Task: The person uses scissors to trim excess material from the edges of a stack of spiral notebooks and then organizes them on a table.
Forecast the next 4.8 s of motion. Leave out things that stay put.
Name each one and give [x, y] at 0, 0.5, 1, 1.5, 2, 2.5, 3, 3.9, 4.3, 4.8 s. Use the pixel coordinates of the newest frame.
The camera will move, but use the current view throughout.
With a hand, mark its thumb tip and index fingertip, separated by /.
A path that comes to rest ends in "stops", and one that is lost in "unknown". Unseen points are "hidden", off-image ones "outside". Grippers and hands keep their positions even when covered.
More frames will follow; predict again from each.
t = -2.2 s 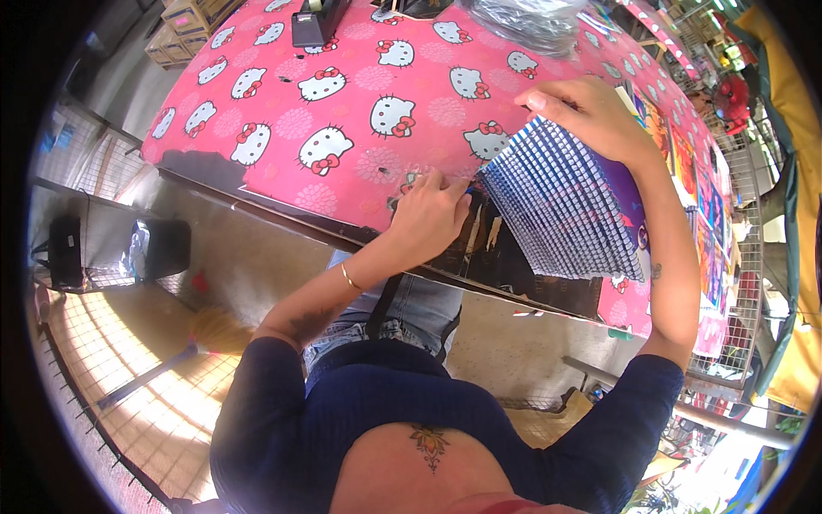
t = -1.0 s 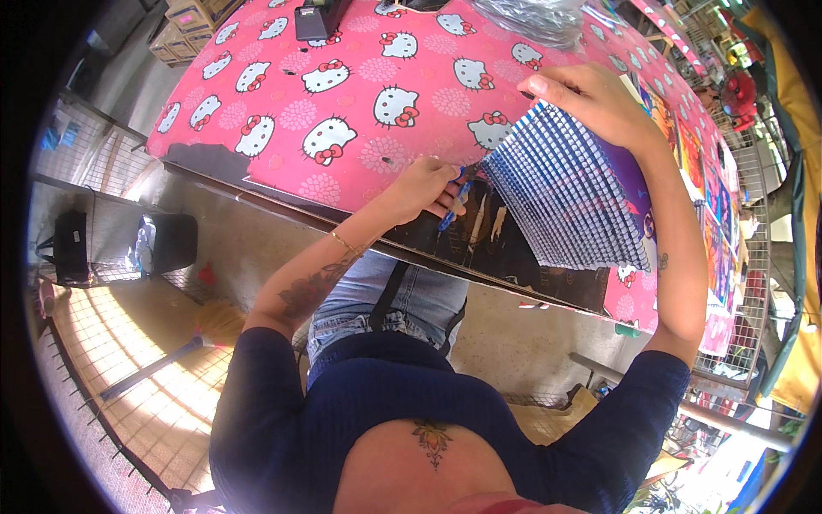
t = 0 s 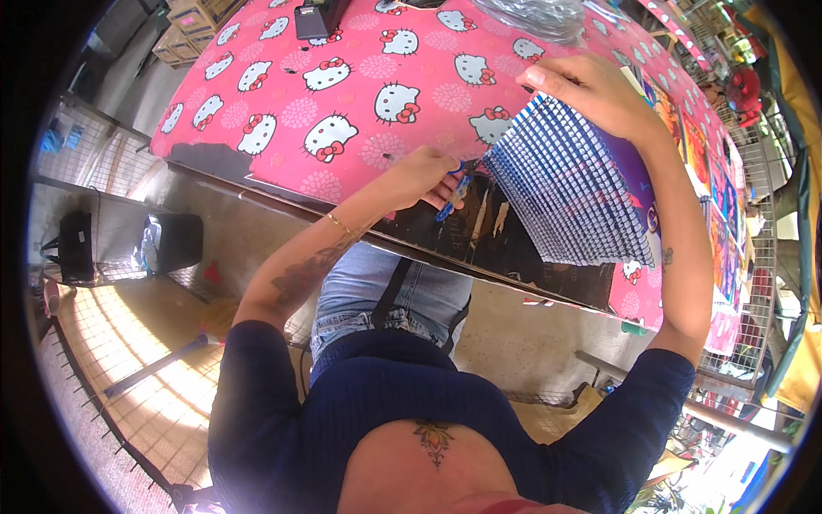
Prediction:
blue-handled cutting pliers: [456, 184] [475, 169] [473, 176] [521, 120] [400, 51] [503, 97] [497, 99] [502, 111] [500, 128] [501, 122]
stack of Glam Girl spiral notebooks: [574, 181] [578, 174] [597, 167] [585, 183] [574, 136] [569, 147] stops
left hand: [460, 159]/[459, 178] [465, 183]/[458, 172] [471, 187]/[462, 183] [526, 129]/[520, 128] [411, 55]/[415, 56] [505, 78]/[517, 102] [509, 74]/[515, 98] [508, 83]/[515, 107] [504, 111]/[513, 130] [507, 95]/[513, 118]
right hand: [530, 78]/[537, 82] [611, 25]/[569, 20] [693, 196]/[674, 186] [587, 272]/[571, 259] [501, 192]/[486, 166] [495, 11]/[498, 8] [505, 31]/[509, 28] [500, 46]/[501, 38] [495, 31]/[495, 28] [492, 67]/[519, 53]

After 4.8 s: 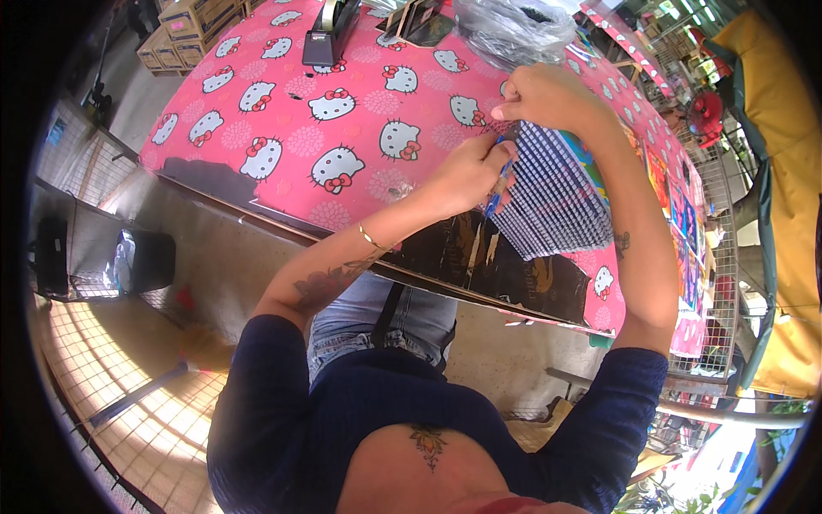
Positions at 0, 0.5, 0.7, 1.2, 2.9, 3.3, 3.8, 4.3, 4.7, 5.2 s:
blue-handled cutting pliers: [503, 167] [496, 167] [495, 173] [491, 177] [478, 185] [480, 173] [476, 182] [474, 177] [471, 189] [470, 196]
left hand: [512, 145]/[512, 163] [504, 151]/[506, 167] [505, 165]/[504, 178] [497, 167]/[497, 184] [484, 177]/[483, 192] [487, 177]/[485, 190] [484, 174]/[481, 186] [484, 172]/[480, 186] [479, 180]/[478, 192] [478, 187]/[476, 200]
right hand: [499, 118]/[520, 106] [497, 116]/[514, 106] [496, 105]/[511, 98] [487, 112]/[504, 105] [483, 127]/[484, 119] [489, 135]/[485, 126] [485, 138]/[479, 131] [486, 135]/[481, 131] [471, 129]/[468, 125] [475, 136]/[471, 133]

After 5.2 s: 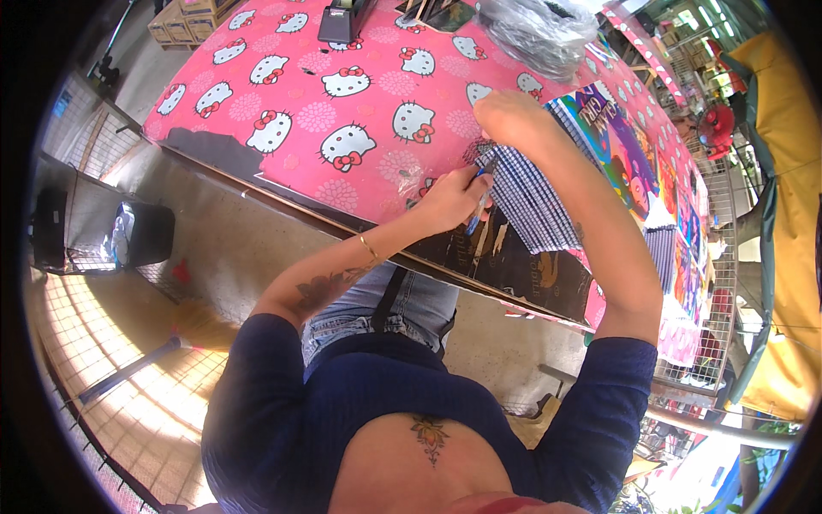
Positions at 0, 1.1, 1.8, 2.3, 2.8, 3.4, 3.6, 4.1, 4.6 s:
blue-handled cutting pliers: [483, 184] [479, 180] [474, 183] [473, 196] [473, 198] [472, 200] [470, 204] [476, 196] [402, 148]
left hand: [492, 176]/[489, 188] [485, 175]/[482, 186] [483, 179]/[482, 191] [476, 181]/[477, 195] [474, 178]/[477, 194] [473, 177]/[477, 194] [471, 181]/[474, 199] [475, 174]/[481, 192] [399, 120]/[407, 131]
right hand: [493, 124]/[488, 121] [485, 127]/[481, 125] [483, 138]/[480, 131] [479, 140]/[476, 134] [478, 144]/[473, 139] [473, 149]/[467, 145] [471, 151]/[467, 147] [470, 150]/[468, 144] [448, 73]/[459, 68]

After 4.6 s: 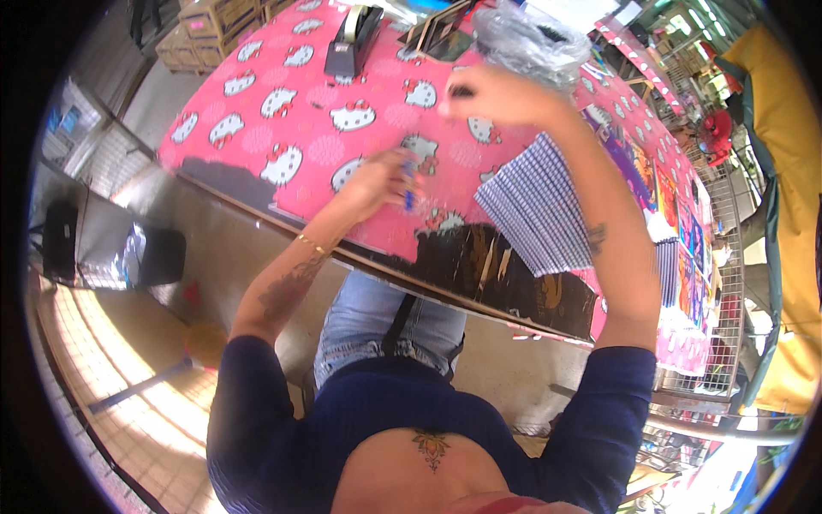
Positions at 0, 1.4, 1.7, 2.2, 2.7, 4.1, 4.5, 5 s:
blue-handled cutting pliers: [408, 180] [508, 174] [508, 169] [506, 165] [500, 186] [491, 190] stops
stack of Glam Girl spiral notebooks: [555, 199] [571, 203] [568, 205] [567, 204] stops
left hand: [404, 154]/[413, 164] [494, 161]/[504, 167] [509, 170]/[512, 154] [500, 168]/[500, 165] [493, 183]/[502, 185] [484, 177]/[494, 189] [495, 187]/[498, 175] [493, 185]/[489, 177]
right hand: [449, 109]/[459, 102] [547, 165]/[536, 130] [546, 165]/[541, 142] [548, 166]/[540, 142] [546, 165]/[539, 141] [541, 175]/[532, 150] stops

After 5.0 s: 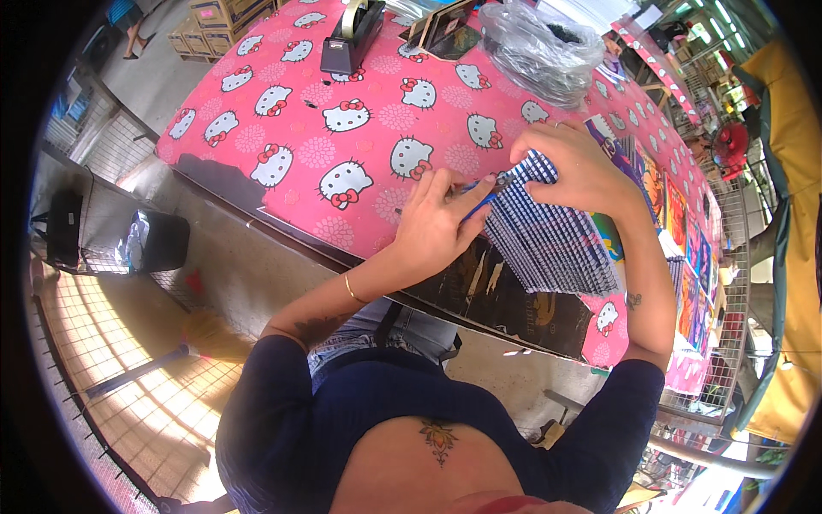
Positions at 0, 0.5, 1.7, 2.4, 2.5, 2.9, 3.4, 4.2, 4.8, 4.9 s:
blue-handled cutting pliers: [482, 203] [477, 205] [474, 216] [473, 216] [475, 215] [469, 202] [464, 202] [466, 221] [464, 220] [463, 215]
left hand: [480, 198]/[479, 188] [472, 200]/[475, 202] [468, 201]/[478, 212] [466, 204]/[473, 216] [467, 202]/[475, 214] [466, 203]/[471, 210] [469, 204]/[468, 198] [461, 203]/[469, 219] [463, 210]/[465, 216] [468, 218]/[455, 205]

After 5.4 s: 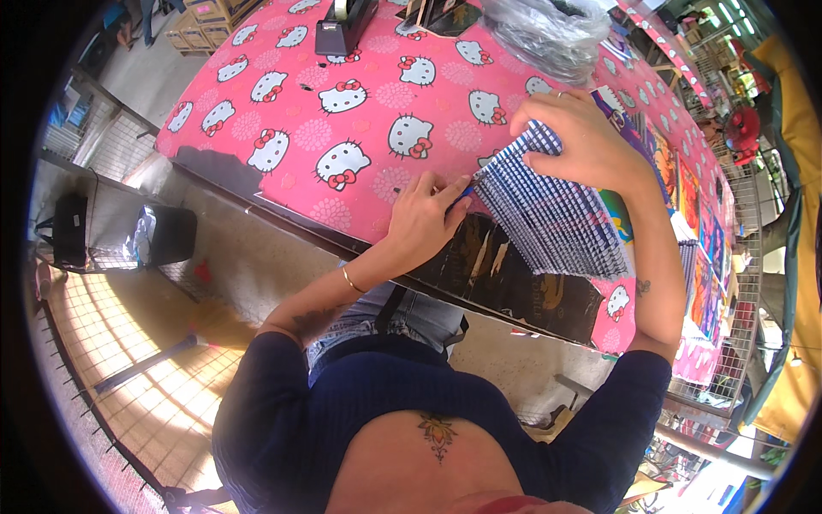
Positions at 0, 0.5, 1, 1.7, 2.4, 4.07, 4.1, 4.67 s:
blue-handled cutting pliers: [464, 194] [463, 191] [458, 200] [454, 202] [452, 207] [447, 207] [447, 206] [448, 192]
left hand: [467, 198]/[456, 184] [460, 196]/[454, 191] [455, 192]/[452, 199] [447, 183]/[452, 200] [446, 189]/[448, 200] [446, 187]/[445, 198] [447, 186]/[446, 198] [450, 194]/[448, 181]
right hand: [536, 157]/[529, 133] [537, 157]/[530, 133] [537, 156]/[529, 133] [532, 154]/[526, 132] [523, 147]/[516, 124] stops

